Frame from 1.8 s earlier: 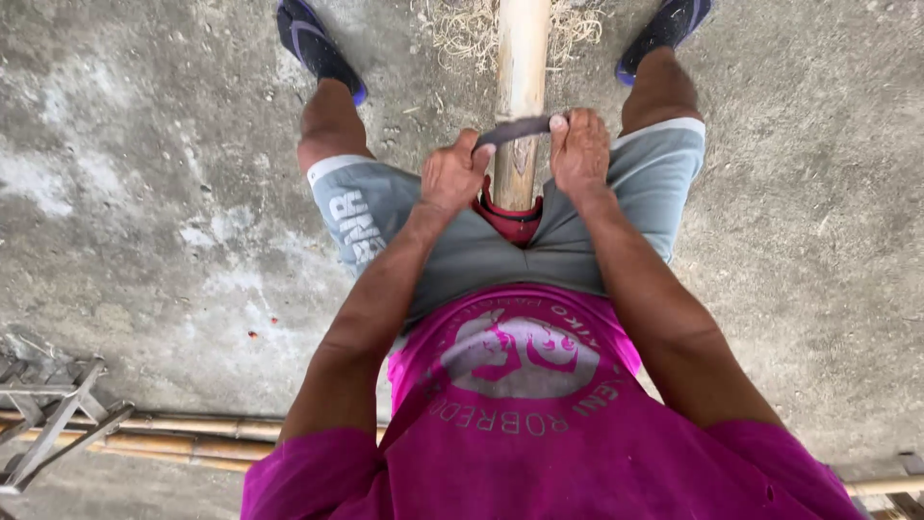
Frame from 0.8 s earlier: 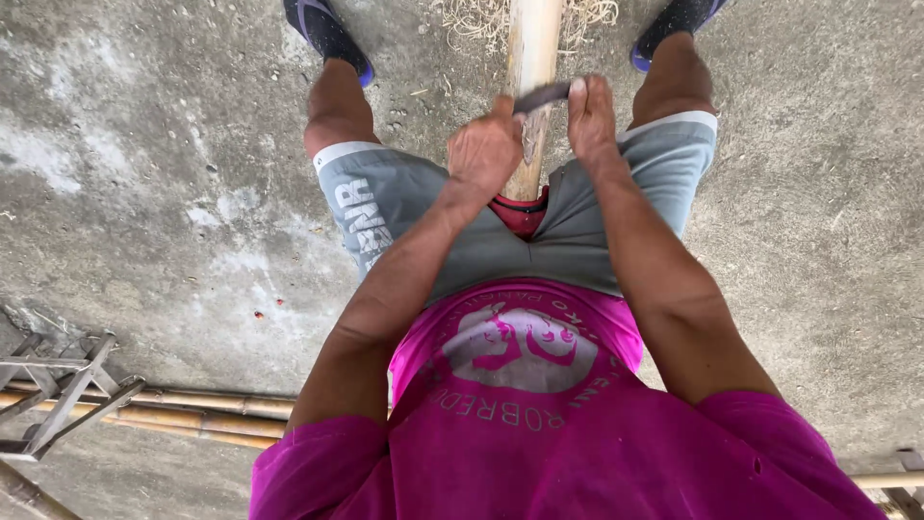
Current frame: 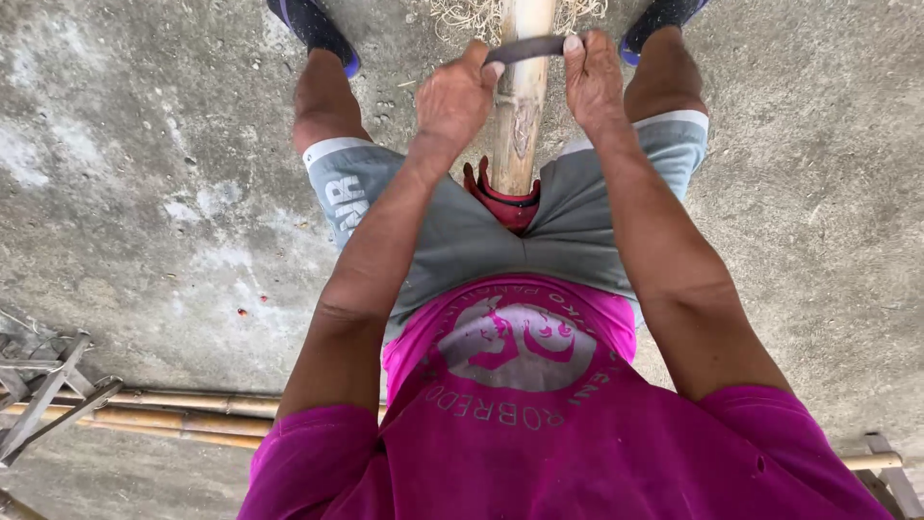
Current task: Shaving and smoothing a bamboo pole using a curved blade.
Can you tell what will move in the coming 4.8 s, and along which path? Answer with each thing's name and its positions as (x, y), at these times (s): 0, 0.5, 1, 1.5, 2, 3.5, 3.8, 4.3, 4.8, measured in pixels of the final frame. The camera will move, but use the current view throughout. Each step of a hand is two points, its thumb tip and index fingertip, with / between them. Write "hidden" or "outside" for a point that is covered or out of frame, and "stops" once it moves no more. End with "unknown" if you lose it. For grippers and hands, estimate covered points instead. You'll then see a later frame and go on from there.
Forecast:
curved metal blade: (523, 48) (518, 58) (510, 88) (508, 84) (510, 87) (515, 86) (514, 97) (521, 90) (514, 67)
left hand: (499, 67)/(485, 66) (493, 79)/(476, 80) (489, 106)/(475, 107) (487, 107)/(476, 111) (487, 105)/(475, 108) (499, 106)/(485, 106) (496, 107)/(482, 109) (500, 113)/(485, 111) (488, 76)/(476, 80)
right hand: (569, 38)/(580, 47) (567, 48)/(585, 62) (561, 77)/(578, 87) (557, 60)/(580, 70) (556, 60)/(582, 69) (567, 62)/(586, 66) (564, 74)/(583, 77) (574, 65)/(584, 74) (649, 55)/(683, 20)

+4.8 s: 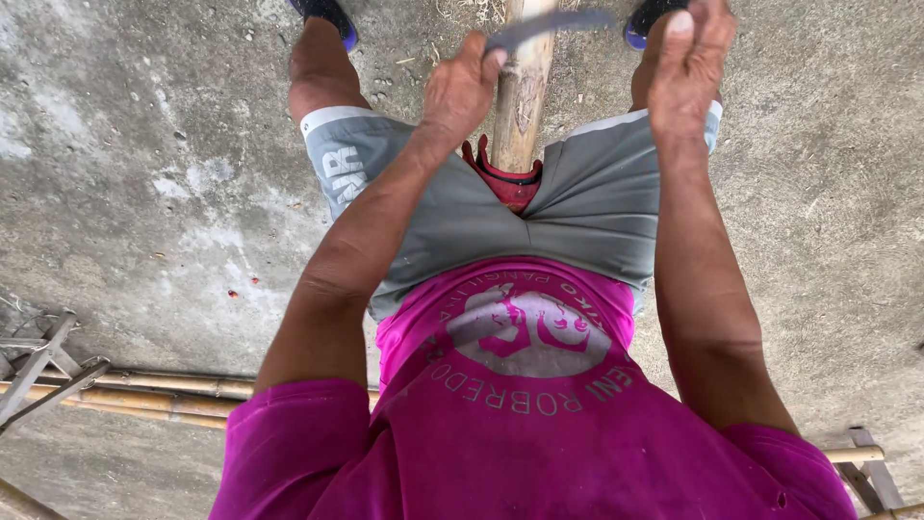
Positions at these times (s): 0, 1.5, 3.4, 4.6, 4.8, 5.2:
curved metal blade: (525, 29) (554, 50) outside outside outside outside
pale shaved bamboo pole: (525, 78) (525, 78) outside outside outside outside
left hand: (496, 38)/(484, 42) (526, 78)/(508, 67) outside/(377, 11) (403, 19)/(403, 35) (400, 30)/(400, 43) (419, 39)/(416, 53)
right hand: (671, 21)/outside (720, 80)/(715, 79) outside (495, 70)/(533, 3) (524, 93)/(529, 50) (540, 65)/(534, 54)

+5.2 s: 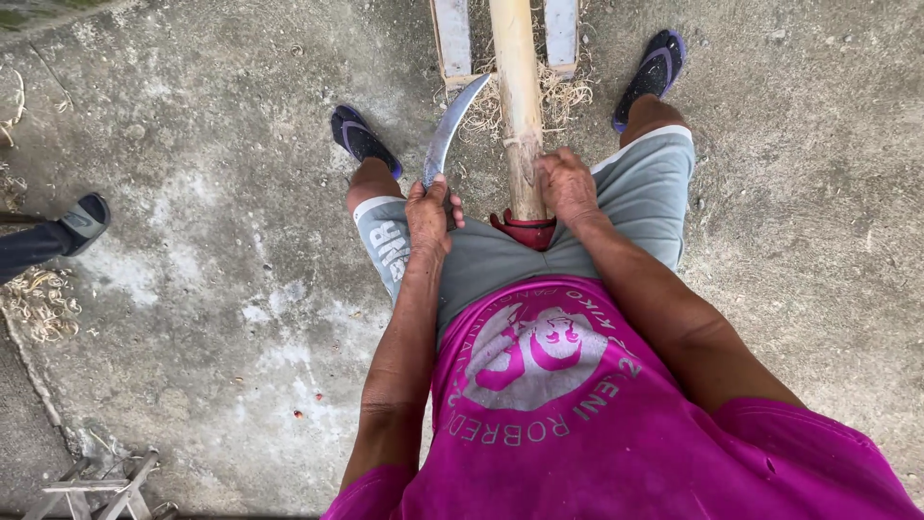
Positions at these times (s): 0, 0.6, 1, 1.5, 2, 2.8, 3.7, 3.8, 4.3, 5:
curved metal blade: (445, 130) (446, 142) (448, 103) (439, 79) (420, 41) (415, 31) (414, 58) (424, 59) (404, 112) (444, 128)
pale shaved bamboo pole: (520, 95) (519, 77) (527, 73) (533, 38) (555, 47) (535, 35) (511, 57) (508, 60) (525, 114) (515, 79)
left hand: (440, 176)/(439, 185) (448, 182)/(448, 188) (448, 146)/(450, 150) (445, 120)/(446, 122) (424, 88)/(427, 90) (421, 76)/(425, 76) (423, 89)/(430, 99) (441, 86)/(450, 86) (422, 132)/(426, 137) (457, 169)/(458, 171)
right hand: (537, 176)/(530, 170) (539, 168)/(548, 155) (534, 157)/(559, 119) (520, 31)/outside outside outside (497, 70)/outside (499, 54)/(543, 5) (510, 87)/(556, 20) (519, 145)/(536, 119)

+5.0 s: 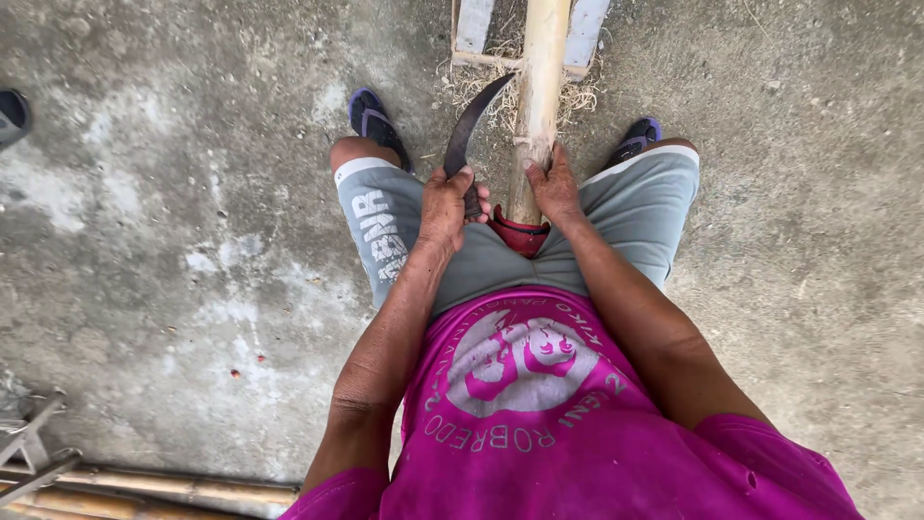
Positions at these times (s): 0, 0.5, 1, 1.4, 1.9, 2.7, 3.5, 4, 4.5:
curved metal blade: (465, 126) (459, 155) (455, 147) (449, 123) (468, 114) (470, 112) (481, 117) (482, 131) (487, 117)
pale shaved bamboo pole: (540, 95) (540, 86) (540, 86) (551, 84) (545, 95) (543, 112) (545, 117) (542, 120) (543, 128)
left hand: (469, 171)/(468, 172) (462, 188)/(459, 194) (459, 184)/(457, 188) (452, 179)/(448, 178) (461, 167)/(459, 169) (462, 156)/(462, 162) (474, 159)/(474, 165) (478, 165)/(477, 171) (479, 169)/(477, 169)
right hand: (528, 161)/(550, 139) (563, 142)/(561, 142) (560, 159)/(566, 143) (539, 175)/(557, 154) (511, 190)/(545, 174) (509, 165)/(543, 147) (519, 179)/(525, 152) (509, 182)/(532, 159) (514, 177)/(547, 156)

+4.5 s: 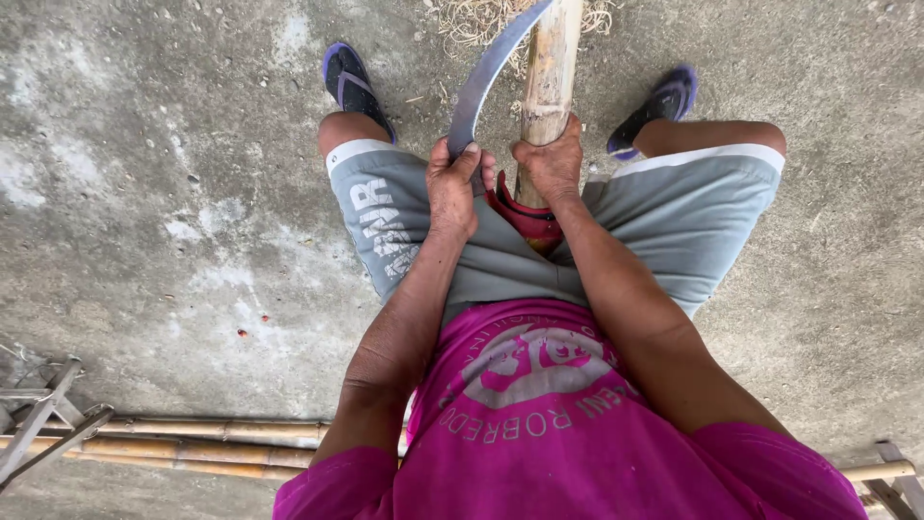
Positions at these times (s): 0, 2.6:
curved metal blade: (479, 79) outside
left hand: (474, 146)/(473, 145) outside

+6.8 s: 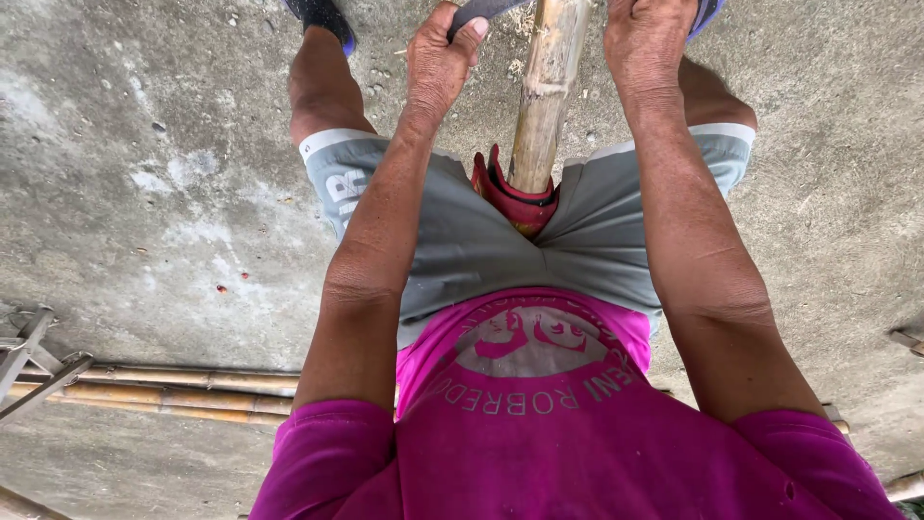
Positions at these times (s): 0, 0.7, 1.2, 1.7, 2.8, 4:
curved metal blade: (487, 7) (512, 82) outside outside outside (489, 6)
left hand: (482, 20)/(479, 3) (482, 104)/(474, 107) (491, 8)/(480, 22) outside (484, 17)/(479, 24) (487, 34)/(480, 40)
right hand: outside/(622, 8) (596, 75)/(597, 69) outside unknown

